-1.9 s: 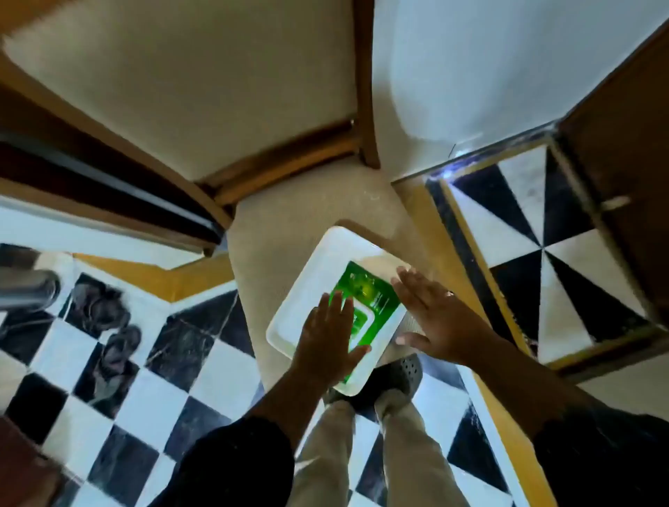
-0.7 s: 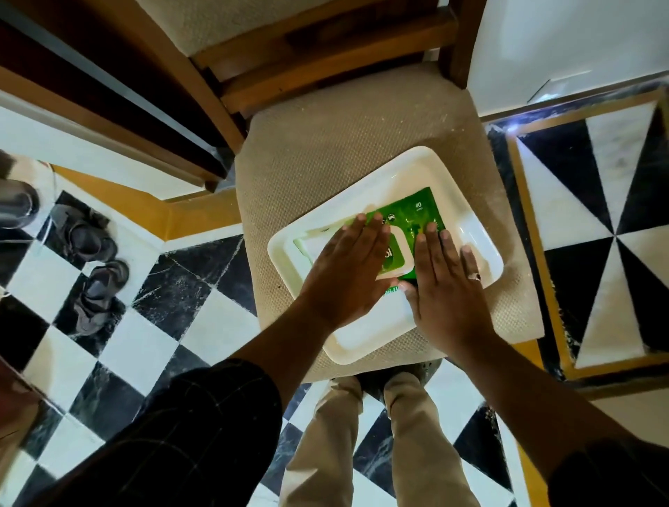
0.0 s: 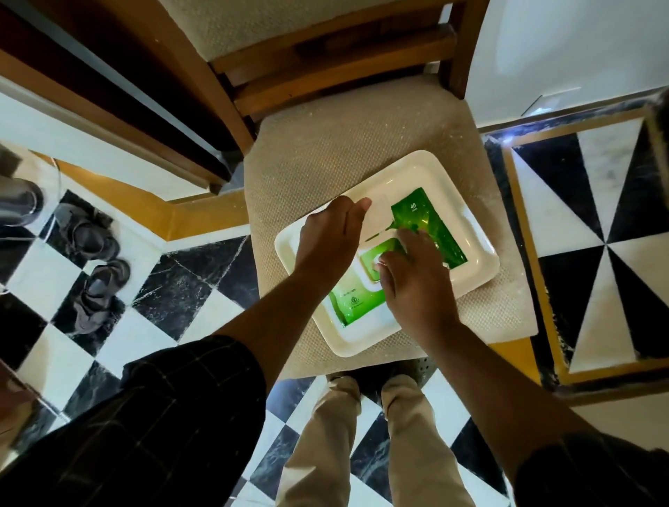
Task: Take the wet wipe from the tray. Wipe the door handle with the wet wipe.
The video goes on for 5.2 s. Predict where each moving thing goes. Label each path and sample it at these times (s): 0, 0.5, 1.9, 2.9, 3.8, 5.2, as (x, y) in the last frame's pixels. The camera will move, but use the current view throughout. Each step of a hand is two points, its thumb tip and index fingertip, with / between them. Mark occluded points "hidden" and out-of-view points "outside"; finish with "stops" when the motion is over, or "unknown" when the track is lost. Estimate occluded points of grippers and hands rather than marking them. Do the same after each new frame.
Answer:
left hand: (363, 197)/(352, 224) (359, 207)/(350, 231) (385, 295)/(379, 255) unknown
right hand: (387, 264)/(393, 261) (393, 261)/(395, 262) (522, 212)/(511, 198) unknown

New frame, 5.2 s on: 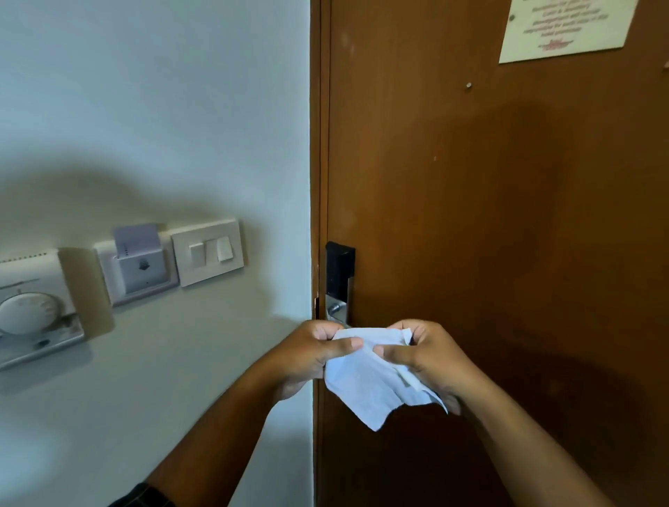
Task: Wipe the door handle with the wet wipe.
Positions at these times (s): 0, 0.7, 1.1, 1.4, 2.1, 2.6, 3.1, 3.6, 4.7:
white wet wipe: (376, 376) (357, 335) (340, 331) (340, 329) (350, 332) (341, 333) (353, 327) (349, 336) (378, 342)
left hand: (363, 336)/(363, 344) (320, 296)/(326, 308) (324, 299)/(322, 311) (325, 301)/(322, 317) (361, 231)/(343, 196) (375, 231)/(357, 191) stops
right hand: (376, 347)/(377, 344) (379, 322)/(393, 329) (362, 322)/(378, 331) (360, 318)/(381, 308) (325, 324)/(334, 326) (357, 341)/(353, 323) (315, 318)/(317, 300) (368, 356)/(356, 323) (334, 331)/(339, 313)

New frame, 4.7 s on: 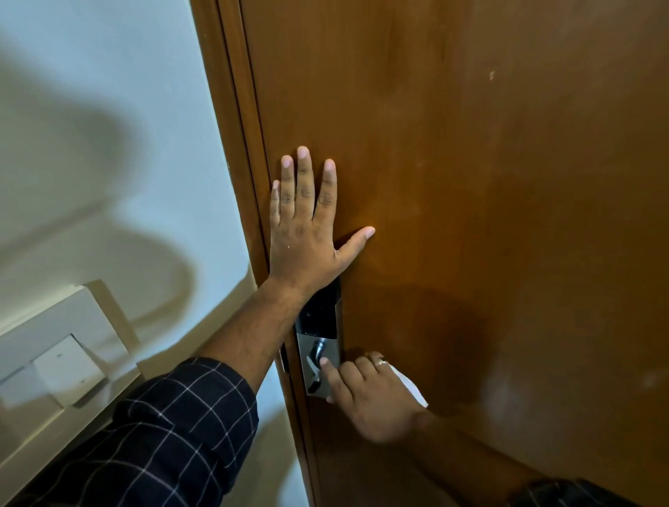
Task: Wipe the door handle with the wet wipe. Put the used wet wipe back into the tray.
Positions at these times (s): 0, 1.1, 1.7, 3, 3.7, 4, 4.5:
white wet wipe: (410, 387) (387, 392) (392, 383) (379, 418) outside outside hidden
left hand: (369, 220)/(324, 159) (369, 221)/(324, 158) (371, 222)/(326, 161) (365, 228)/(323, 170) outside outside unknown
right hand: (337, 393)/(331, 357) (402, 413)/(392, 367) (396, 403)/(390, 359) (387, 429)/(380, 376) outside outside unknown

